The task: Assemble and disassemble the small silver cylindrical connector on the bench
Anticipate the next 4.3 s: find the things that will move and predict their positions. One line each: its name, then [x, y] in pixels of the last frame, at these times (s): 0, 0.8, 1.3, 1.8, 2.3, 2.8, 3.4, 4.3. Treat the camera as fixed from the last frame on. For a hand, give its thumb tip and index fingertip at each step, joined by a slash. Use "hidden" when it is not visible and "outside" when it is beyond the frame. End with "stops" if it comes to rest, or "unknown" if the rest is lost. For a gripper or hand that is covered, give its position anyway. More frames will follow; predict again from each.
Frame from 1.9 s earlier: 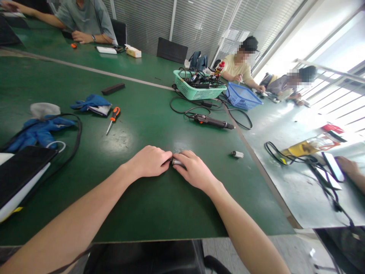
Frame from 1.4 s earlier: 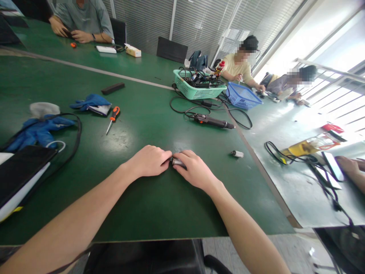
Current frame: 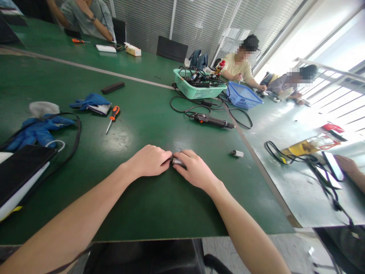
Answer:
larger silver cylindrical connector: [177, 161] [184, 149] [181, 148] [178, 147] [174, 146] [179, 147] stops
small silver and black connector: [237, 154] [237, 154] [220, 154] [198, 154] [170, 155] [178, 155] [180, 163] [179, 163]
left hand: [170, 161]/[166, 162] [172, 161]/[164, 158] [172, 161]/[163, 159] [167, 158]/[163, 156] [165, 153]/[163, 152] [167, 155]/[176, 146] [167, 156]/[175, 145] [171, 164]/[168, 164]
right hand: [176, 165]/[173, 158] [189, 153]/[182, 148] [233, 147]/[227, 143] [188, 150]/[182, 144] [181, 152]/[175, 142] [177, 158]/[174, 151] [179, 168]/[174, 161] [177, 167]/[173, 160]

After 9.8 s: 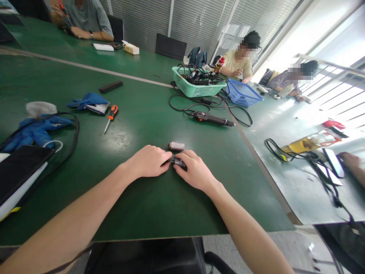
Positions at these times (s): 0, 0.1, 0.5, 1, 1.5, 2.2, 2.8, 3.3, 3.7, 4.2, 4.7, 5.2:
larger silver cylindrical connector: [177, 145] [177, 145] [177, 145] [177, 145] [177, 145] [171, 148] [176, 160] stops
small silver and black connector: [179, 162] [179, 162] [179, 161] hidden hidden [238, 144] stops
left hand: [169, 162]/[165, 163] [169, 163]/[165, 163] [171, 163]/[165, 164] [174, 165]/[164, 162] [171, 163]/[164, 162] [164, 155]/[161, 155] [169, 160]/[165, 157] stops
right hand: [177, 166]/[174, 159] [177, 166]/[174, 159] [177, 165]/[173, 158] [201, 161]/[194, 156] [238, 154]/[234, 147] [172, 152]/[168, 145] [175, 164]/[169, 155] stops

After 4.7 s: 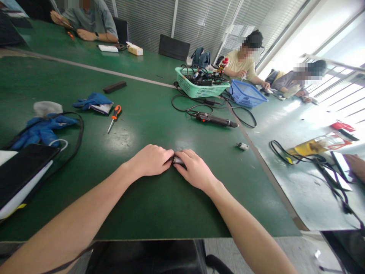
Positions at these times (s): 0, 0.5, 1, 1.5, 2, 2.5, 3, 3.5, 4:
right hand: [176, 165]/[173, 157] [177, 165]/[174, 157] [177, 164]/[173, 157] [176, 164]/[173, 157] [177, 164]/[173, 157] [177, 165]/[173, 156] [177, 165]/[173, 156] [179, 164]/[170, 158] [225, 134]/[221, 131]

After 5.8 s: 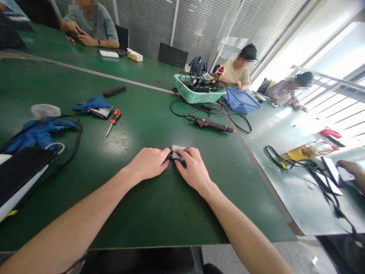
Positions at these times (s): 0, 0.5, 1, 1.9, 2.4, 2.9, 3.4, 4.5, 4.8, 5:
small silver and black connector: [176, 156] [177, 157] [179, 162] stops
left hand: [169, 160]/[167, 156] [170, 160]/[168, 156] [170, 162]/[176, 149] [170, 165]/[173, 159] [172, 167]/[168, 166] stops
right hand: [178, 160]/[176, 153] [180, 161]/[176, 154] [182, 166]/[180, 161] [179, 168]/[178, 164] stops

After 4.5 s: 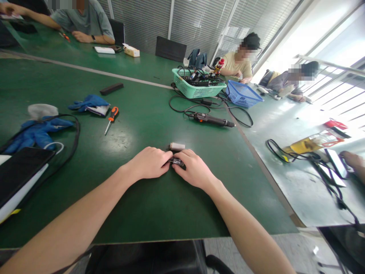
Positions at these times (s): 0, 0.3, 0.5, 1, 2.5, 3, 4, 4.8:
larger silver cylindrical connector: [177, 146] [177, 146] [177, 146] [177, 146] [177, 146] [177, 146] [177, 146] [174, 158]
small silver and black connector: [177, 161] [177, 161] [177, 161] [178, 161] [177, 161] [201, 158] [243, 152] [243, 152]
right hand: [175, 165]/[173, 161] [176, 165]/[174, 161] [176, 165]/[174, 161] [177, 165]/[176, 160] [177, 165]/[173, 159] [215, 158]/[208, 154] [202, 152]/[198, 142] [176, 162]/[170, 155]

